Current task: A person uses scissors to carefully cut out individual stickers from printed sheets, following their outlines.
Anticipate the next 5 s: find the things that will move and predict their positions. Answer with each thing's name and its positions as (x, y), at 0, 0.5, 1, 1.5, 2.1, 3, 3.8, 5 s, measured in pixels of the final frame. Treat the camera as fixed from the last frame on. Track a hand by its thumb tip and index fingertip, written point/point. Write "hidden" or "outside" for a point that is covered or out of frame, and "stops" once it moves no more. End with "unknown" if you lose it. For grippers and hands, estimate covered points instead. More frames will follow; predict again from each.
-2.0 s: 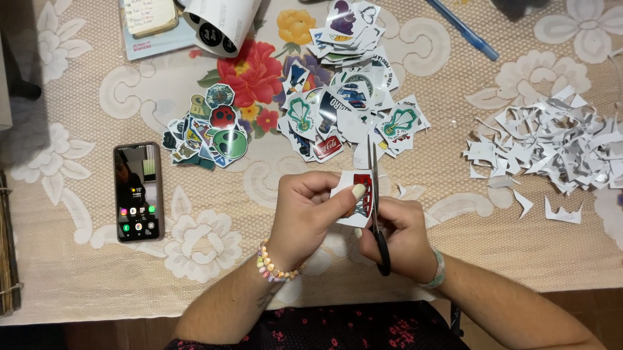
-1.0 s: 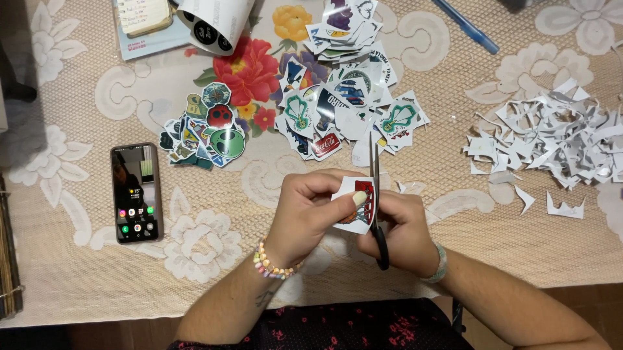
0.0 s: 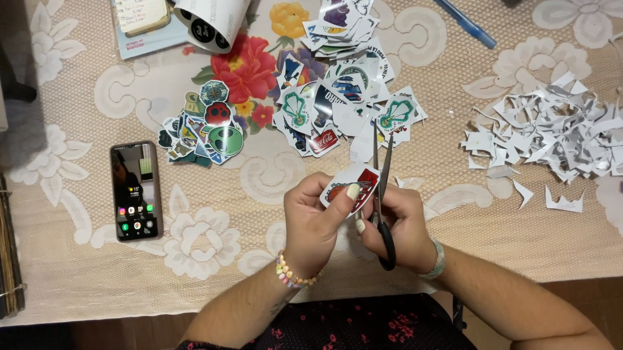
black-handled scissors: (379, 204) (379, 201) (375, 202) (372, 205) (374, 200) (397, 145) (410, 143) (388, 158)
basketball hoop sticker: (351, 192) (353, 191) (343, 185) (335, 177) (340, 171) (351, 115) (367, 105) (344, 100)
left hand: (354, 190)/(349, 197) (356, 191)/(348, 201) (344, 181)/(337, 187) (339, 169)/(334, 174) (351, 179)/(350, 179) (375, 133)/(362, 135) (383, 146)/(380, 136) (338, 128)/(331, 138)
right hand: (351, 220)/(365, 219) (353, 230)/(368, 219) (351, 229)/(369, 222) (344, 232)/(363, 226) (347, 222)/(365, 222) (350, 180)/(373, 166) (359, 176)/(386, 164) (346, 202)/(374, 187)

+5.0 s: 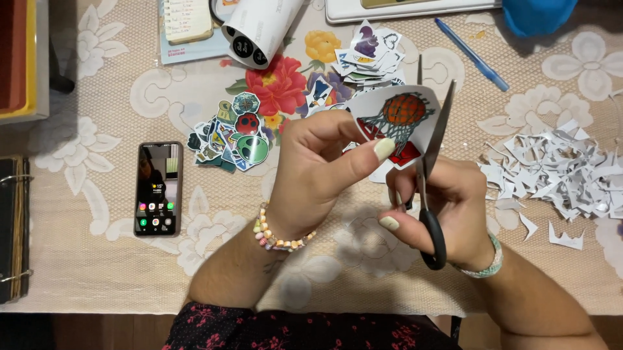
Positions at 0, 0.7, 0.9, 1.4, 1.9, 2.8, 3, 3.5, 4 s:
black-handled scissors: (423, 177) (412, 182) (412, 185) (410, 184) (410, 185) (418, 187) (419, 186) (420, 183) (409, 185)
basketball hoop sticker: (397, 122) (395, 120) (392, 124) (392, 126) (394, 135) (398, 144) (398, 145) (393, 149) (383, 161)
left hand: (389, 146)/(380, 154) (376, 142)/(364, 152) (379, 148)/(358, 160) (376, 148)/(360, 156) (381, 152)/(368, 165) (392, 161)/(371, 178) (392, 164)/(371, 182) (402, 173)/(397, 189) (374, 139)/(376, 136)
right hand: (382, 213)/(405, 202) (373, 219)/(401, 213) (375, 225)/(402, 214) (374, 224)/(405, 214) (381, 215)/(404, 217) (387, 214)/(408, 223) (387, 211)/(406, 221) (387, 207)/(401, 218) (381, 214)/(395, 222)

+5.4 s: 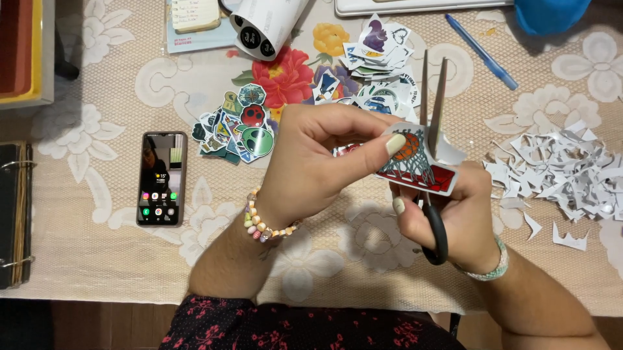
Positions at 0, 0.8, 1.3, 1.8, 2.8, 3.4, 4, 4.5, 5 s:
black-handled scissors: (428, 170) (428, 171) (420, 180) (420, 176) (431, 165) (432, 165) (434, 167) (430, 171) (431, 166)
basketball hoop sticker: (417, 158) (405, 163) (379, 160) (378, 145) (401, 136) (403, 140) (400, 136) (392, 126) (394, 119)
left hand: (399, 142)/(402, 139) (396, 141)/(399, 134) (387, 132)/(392, 123) (395, 130)/(400, 111) (411, 139)/(406, 156) (415, 141)/(404, 168) (411, 143)/(402, 155) (397, 132)/(398, 125) (407, 139)/(403, 109)
right hand: (396, 198)/(412, 214) (409, 207)/(414, 209) (396, 212)/(410, 214) (393, 208)/(408, 215) (400, 192)/(417, 203) (403, 192)/(420, 203) (406, 198)/(423, 205) (402, 203)/(418, 210) (403, 199)/(420, 209)

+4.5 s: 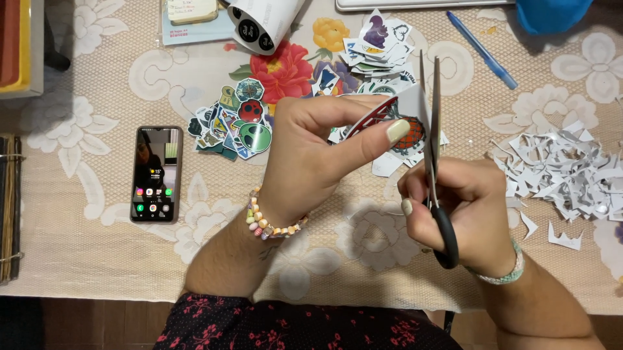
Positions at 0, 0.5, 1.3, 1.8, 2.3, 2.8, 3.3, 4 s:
basketball hoop sticker: (397, 124) (399, 117) (408, 123) (411, 128) (403, 128) (400, 140) (395, 144) (395, 148)
left hand: (401, 130)/(403, 123) (412, 137)/(408, 107) (412, 136)/(416, 130) (418, 140)/(423, 134) (410, 138)/(412, 124) (404, 150)/(413, 124) (397, 157)/(406, 132) (401, 157)/(405, 138)
right hand: (404, 203)/(420, 209) (404, 198)/(421, 209) (404, 193)/(422, 202) (406, 189)/(428, 201) (412, 201)/(428, 208) (408, 202)/(429, 209) (414, 211)/(428, 216) (409, 210)/(427, 217)

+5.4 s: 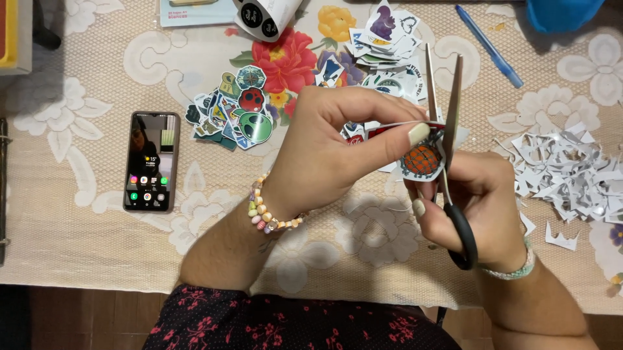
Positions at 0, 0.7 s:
basketball hoop sticker: (419, 150) (437, 156)
left hand: (422, 133)/(419, 133) (425, 148)/(421, 151)

